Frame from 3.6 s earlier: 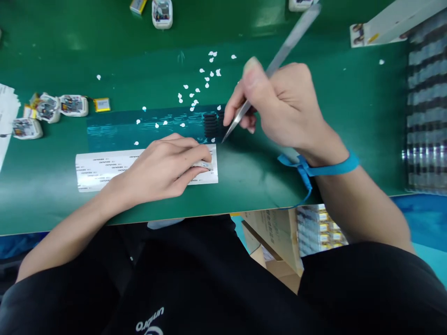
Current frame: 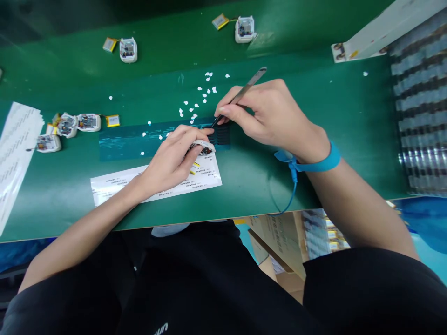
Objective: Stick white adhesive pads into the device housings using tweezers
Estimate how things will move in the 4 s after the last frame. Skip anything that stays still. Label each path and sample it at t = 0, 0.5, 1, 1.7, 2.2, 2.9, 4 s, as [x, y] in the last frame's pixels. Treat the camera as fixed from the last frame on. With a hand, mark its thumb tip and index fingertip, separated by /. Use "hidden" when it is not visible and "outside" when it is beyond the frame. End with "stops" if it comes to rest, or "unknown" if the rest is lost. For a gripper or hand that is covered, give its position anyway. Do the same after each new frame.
metal tweezers: [239, 96] [270, 88] [251, 118] [234, 166] [226, 176] [236, 160] [248, 150]
white device housing with yellow battery: [203, 148] [203, 149] [151, 104] [174, 117] [175, 131] [183, 132] [180, 131]
small black adhesive strip: [213, 126] [205, 99] [197, 84] [182, 129] [180, 146] stops
left hand: [199, 146]/[210, 150] [204, 152]/[213, 155] [154, 108]/[159, 116] [173, 124]/[171, 126] [175, 134]/[165, 136] [185, 133]/[179, 135] [184, 131]/[176, 133]
right hand: [216, 111]/[214, 126] [227, 100]/[218, 106] [221, 114]/[204, 104] [211, 158]/[192, 161] [204, 158]/[193, 161] [203, 157]/[184, 160] [204, 150]/[192, 154]

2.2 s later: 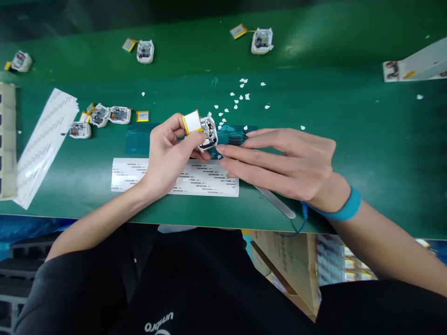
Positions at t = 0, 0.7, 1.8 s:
metal tweezers: [256, 185] [274, 171] [291, 163]
left hand: [206, 135]/[197, 136] [216, 135]/[210, 136] [215, 133]/[208, 134]
right hand: [232, 163]/[223, 165] [234, 163]/[217, 164] [237, 156]/[226, 158]

